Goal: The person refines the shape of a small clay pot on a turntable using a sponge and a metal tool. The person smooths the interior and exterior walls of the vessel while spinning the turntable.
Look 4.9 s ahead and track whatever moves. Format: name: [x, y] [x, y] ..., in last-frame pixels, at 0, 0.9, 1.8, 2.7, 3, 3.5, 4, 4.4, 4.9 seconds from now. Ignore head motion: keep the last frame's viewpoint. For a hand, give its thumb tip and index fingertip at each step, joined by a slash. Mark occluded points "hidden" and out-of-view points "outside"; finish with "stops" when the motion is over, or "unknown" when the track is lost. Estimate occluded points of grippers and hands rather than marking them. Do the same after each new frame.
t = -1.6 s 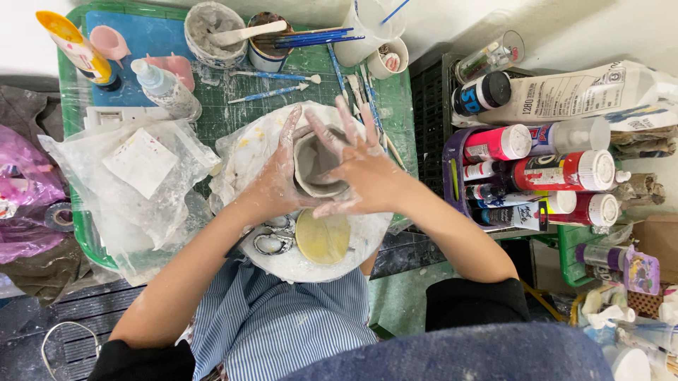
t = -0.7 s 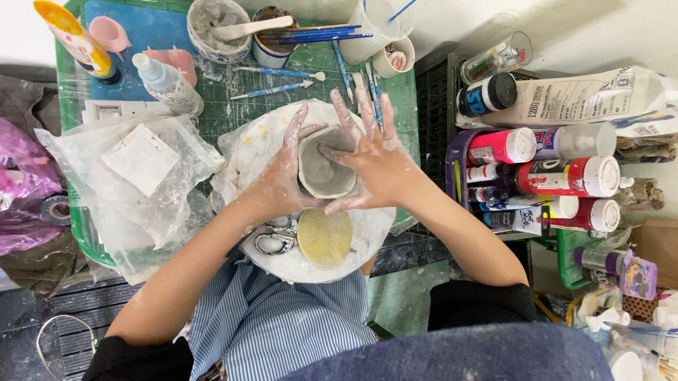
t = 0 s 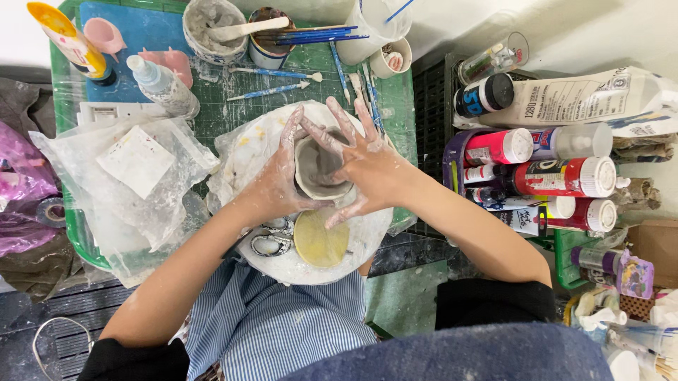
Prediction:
small grey clay pot: [323, 165] [322, 169] [315, 210] [305, 214] [304, 216] [297, 212] [303, 210] [304, 210] [305, 223]
round white turntable: [310, 197] [310, 197] [310, 197] [310, 197] [310, 197] [310, 197] [310, 197] [310, 197] [297, 204]
round yellow sponge: [321, 237] [321, 237] [321, 237] [321, 237] [321, 237] [321, 237] [329, 243] [318, 264] [215, 166]
left hand: [329, 208]/[293, 109] [328, 209]/[287, 112] [327, 223]/[275, 135] [327, 221]/[255, 141] [325, 218]/[250, 148] [323, 220]/[245, 147] [324, 289]/[319, 253] [305, 292]/[313, 280] [187, 175]/[181, 156]
right hand: [334, 232]/[328, 177] [347, 213]/[340, 181] [301, 227]/[306, 215] [315, 221]/[325, 202] [301, 215]/[330, 176] [326, 204]/[330, 185] [323, 216]/[318, 205] [318, 220]/[323, 207] [341, 208]/[353, 174]

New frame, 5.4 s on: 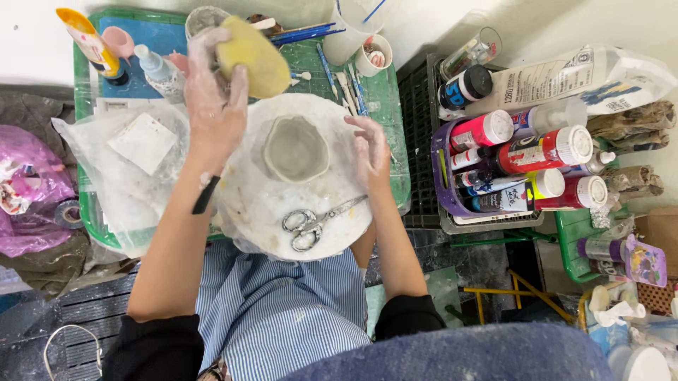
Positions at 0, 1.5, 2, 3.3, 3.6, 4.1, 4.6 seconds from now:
round yellow sponge: [253, 58] [333, 135] [333, 135] [333, 135] [333, 135] [333, 135] hidden
clear spray bottle with blue top: [161, 73] [364, 147] [340, 142] [342, 126] [345, 114] [246, 61] [230, 75]
left hand: [240, 66]/[225, 37] [300, 172]/[300, 114] [267, 143]/[268, 106] [248, 135]/[272, 107] [278, 155]/[278, 109] [288, 159]/[277, 112] [295, 157]/[275, 105]
right hand: [358, 137]/[357, 117] [337, 158]/[389, 108] [335, 140]/[308, 126] [337, 146]/[308, 123] [335, 131]/[314, 111] [236, 59]/[228, 31] [298, 146]/[287, 92]

